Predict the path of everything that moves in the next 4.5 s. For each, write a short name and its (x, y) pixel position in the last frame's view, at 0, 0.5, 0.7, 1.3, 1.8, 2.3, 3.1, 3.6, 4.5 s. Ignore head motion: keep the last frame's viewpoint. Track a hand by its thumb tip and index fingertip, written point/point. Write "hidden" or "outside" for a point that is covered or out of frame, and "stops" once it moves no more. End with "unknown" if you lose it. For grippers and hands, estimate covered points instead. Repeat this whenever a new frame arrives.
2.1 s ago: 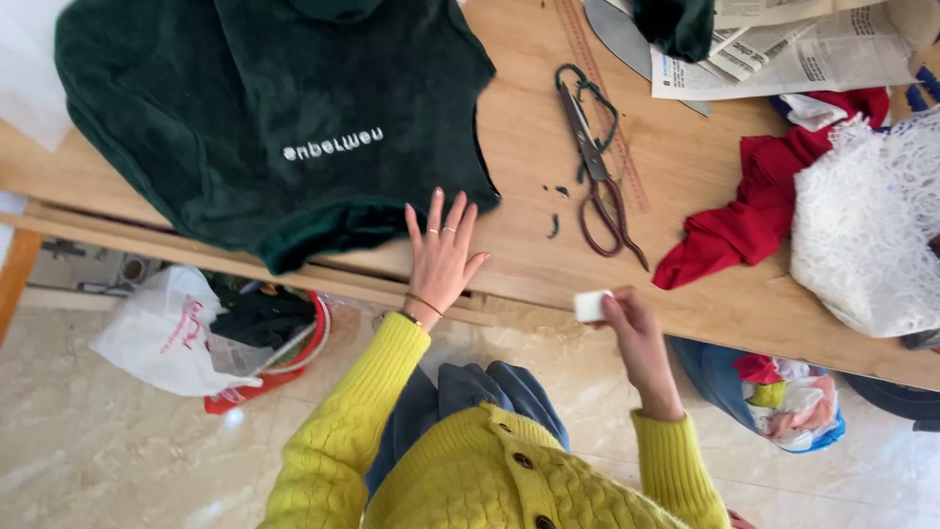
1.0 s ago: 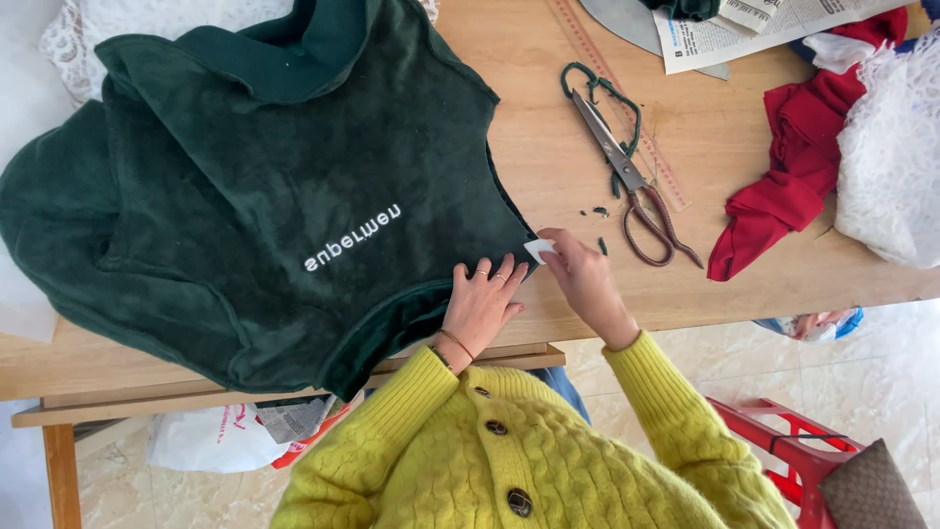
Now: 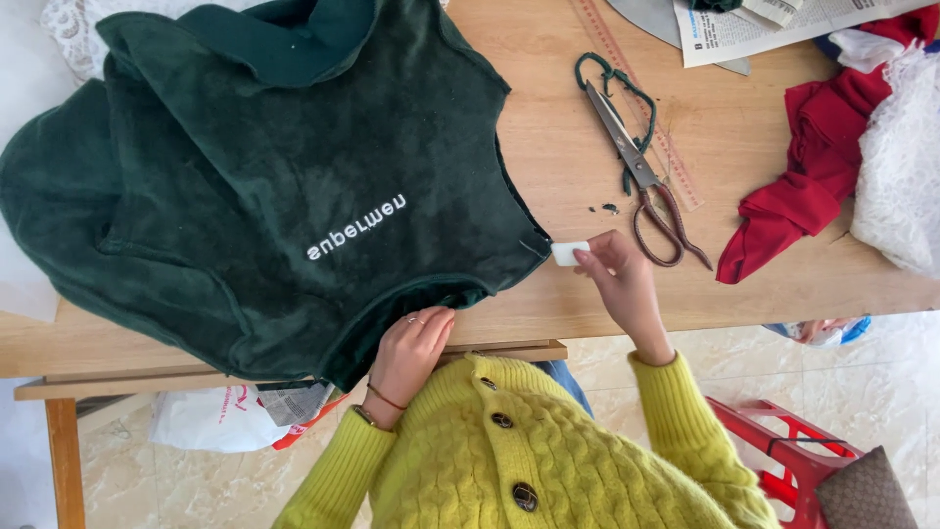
dark green velvet sweatshirt: (282, 176) (285, 177) (281, 176) (283, 202) (290, 181) (268, 160) (284, 147) (271, 172) (271, 172)
white tailor's chalk: (568, 253) (533, 241) (536, 241) (538, 245) (457, 221) (444, 208) (539, 182) (548, 179) (548, 179)
clear ruler with red markings: (634, 88) (634, 88) (634, 88) (634, 88) (634, 88) (634, 88) (634, 88) (634, 88) (656, 76)
left hand: (453, 323)/(456, 313) (478, 304)/(446, 273) (490, 296)/(477, 265) (364, 359)/(367, 342) (240, 276)/(162, 265) (334, 316)/(292, 288) (152, 304)/(148, 306) (147, 334)/(109, 332) (493, 290)/(489, 250)
right hand: (577, 255)/(584, 251) (542, 230)/(542, 237) (543, 229)/(542, 236) (543, 230)/(544, 234) (457, 206)/(456, 216) (446, 196)/(446, 204) (548, 175)/(563, 162) (508, 246)/(513, 218) (691, 136)/(695, 150)

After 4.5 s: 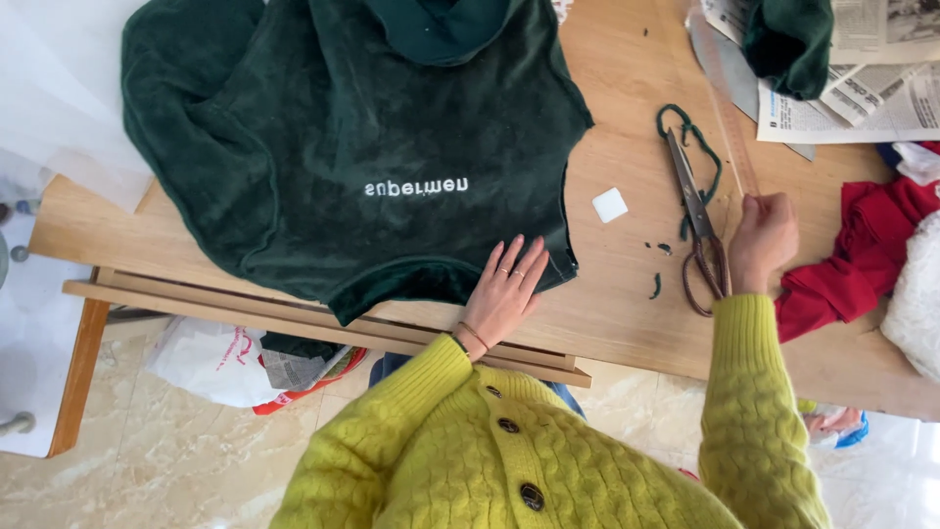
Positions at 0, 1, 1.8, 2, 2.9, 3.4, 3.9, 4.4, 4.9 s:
clear ruler with red markings: (731, 135) (478, 287) (514, 283) (482, 277) (471, 280) stops
left hand: (539, 291)/(548, 252) (275, 306)/(274, 297) (238, 274)/(229, 279) (237, 267)/(243, 273) (251, 272)/(238, 278) stops
right hand: (752, 196)/(754, 210) (645, 267)/(667, 279) (584, 286)/(599, 285) (547, 282)/(565, 282) (592, 274)/(608, 276) (591, 275)/(606, 276) (582, 283)/(596, 282) (580, 284)/(594, 275) (552, 286)/(575, 272)

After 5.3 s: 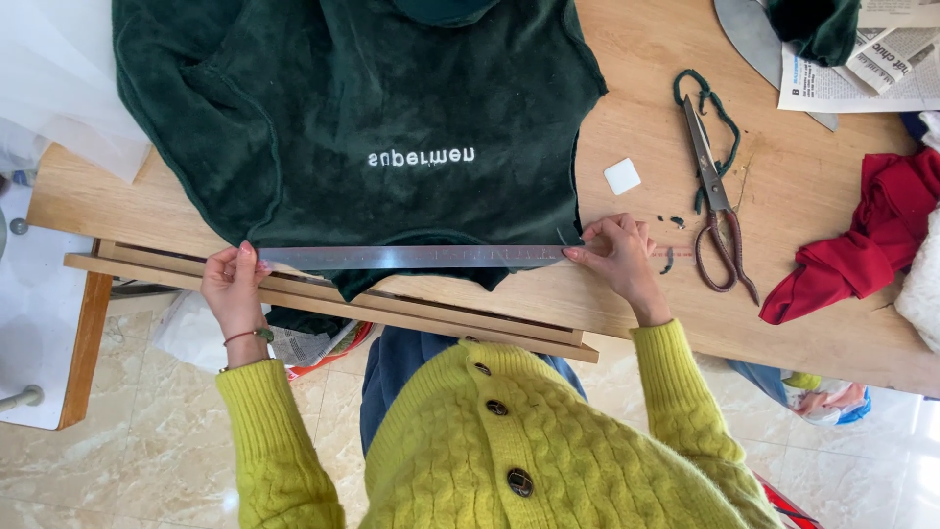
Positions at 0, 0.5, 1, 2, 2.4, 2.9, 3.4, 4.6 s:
left hand: (246, 245)/(243, 247) (260, 260)/(244, 247) (259, 258)/(242, 244) (278, 262)/(247, 245) stops

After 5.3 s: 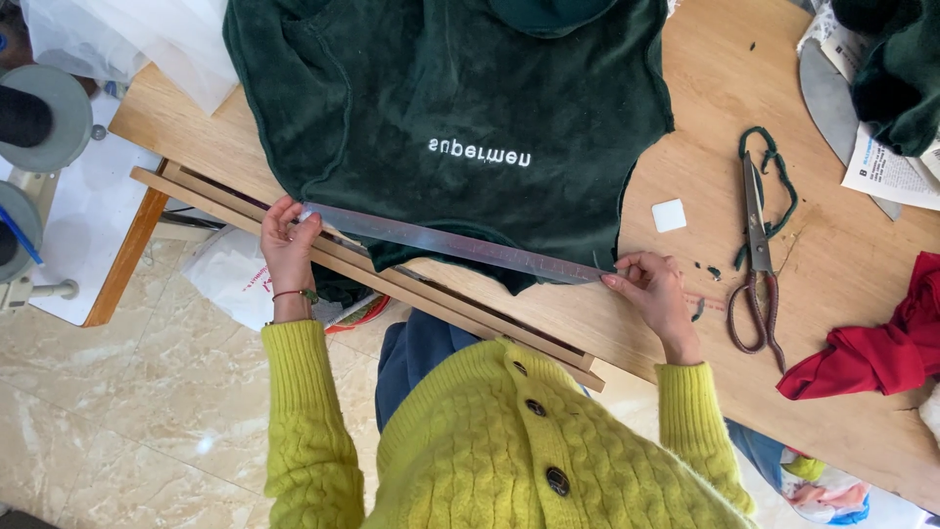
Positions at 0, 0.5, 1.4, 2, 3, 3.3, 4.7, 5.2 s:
dark green velvet sweatshirt: (448, 91) (448, 91) (448, 91) (448, 91) (439, 91) (433, 92) stops
clear ruler with red markings: (501, 256) (512, 258) (780, 169) (826, 198) stops
tailor's scissors with brown handles: (759, 248) (759, 248) (756, 227) (765, 242) stops
left hand: (318, 213)/(287, 197) (315, 212)/(284, 197) (595, 279)/(595, 219) (585, 275)/(580, 246) (604, 239)/(605, 186) (609, 239)/(605, 182) (613, 242)/(618, 197) (573, 303)/(592, 279)
right hand: (603, 281)/(615, 269) (608, 280)/(615, 266) (779, 239)/(777, 238) (789, 228)/(807, 218) (627, 111)/(631, 98) (647, 93)/(674, 92) (668, 224)/(683, 220) (654, 228)/(673, 213)

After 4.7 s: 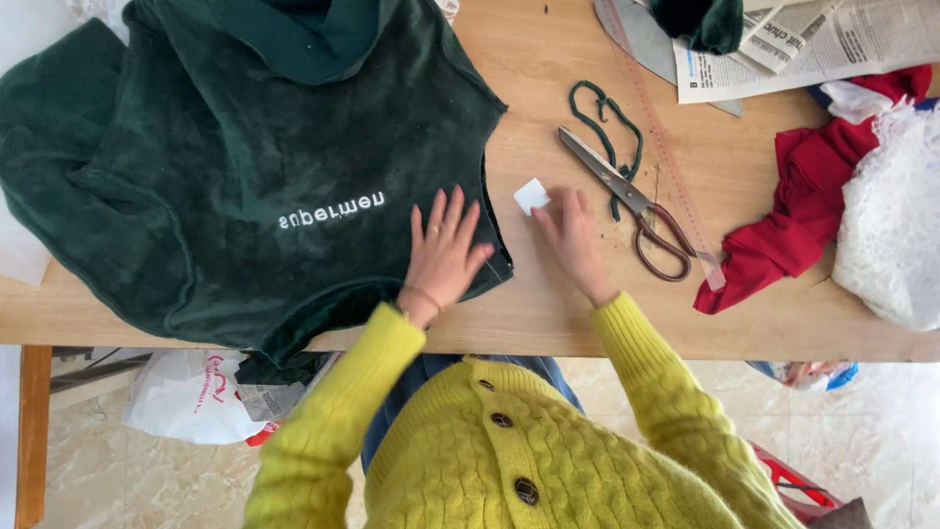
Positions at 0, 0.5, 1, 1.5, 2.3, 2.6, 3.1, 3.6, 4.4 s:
white tailor's chalk: (532, 195) (529, 213) (503, 279) (515, 257) (503, 274) (486, 235) (487, 248) (489, 181) (488, 155)
left hand: (491, 247)/(478, 203) (483, 316)/(491, 286) (487, 318)/(491, 284) (487, 318)/(491, 283) (488, 316)/(486, 278) (484, 315)/(484, 277) (477, 302)/(474, 251) (471, 295)/(471, 247) (459, 238)/(463, 191)
right hand: (533, 211)/(548, 200) (523, 219)/(534, 199) (505, 280)/(503, 257) (519, 269)/(521, 243) (502, 284)/(507, 268) (479, 241)/(491, 234) (483, 255)/(485, 238) (481, 185)/(492, 170) (481, 152)/(493, 143)

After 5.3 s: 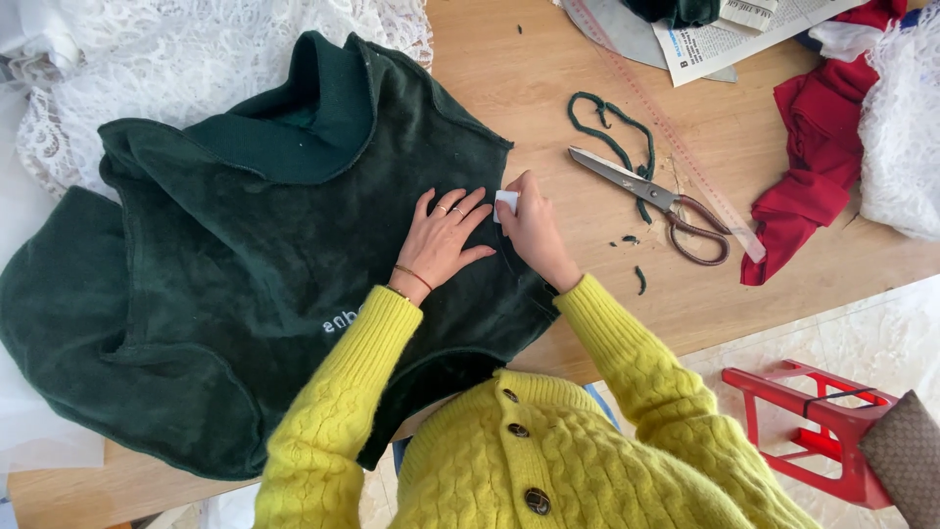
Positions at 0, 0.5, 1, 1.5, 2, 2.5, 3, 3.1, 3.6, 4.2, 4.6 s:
white tailor's chalk: (505, 204) (544, 156) (582, 243) (599, 247) (599, 247) (599, 247) (599, 247) (599, 247) (607, 257) (565, 243) (512, 197)
small green fabric scrap: hidden hidden hidden hidden (536, 244) (584, 223) stops
left hand: (495, 248)/(490, 210) (492, 246)/(490, 208) (472, 130)/(473, 129) (429, 127)/(452, 124) (439, 109)/(451, 106) (510, 235)/(496, 188) (501, 246)/(485, 202) (516, 296)/(498, 247) (481, 238)/(475, 196) (414, 195)/(412, 199) (467, 202)/(484, 180)
right hand: (500, 202)/(508, 194) (542, 150)/(556, 144) (591, 242)/(596, 231) (496, 204)/(497, 170) (527, 245)/(528, 240) (534, 299)/(532, 265) (584, 345)/(579, 320) (611, 303)/(612, 277) (592, 261)/(615, 245) (566, 240)/(573, 234) (511, 192)/(520, 187)

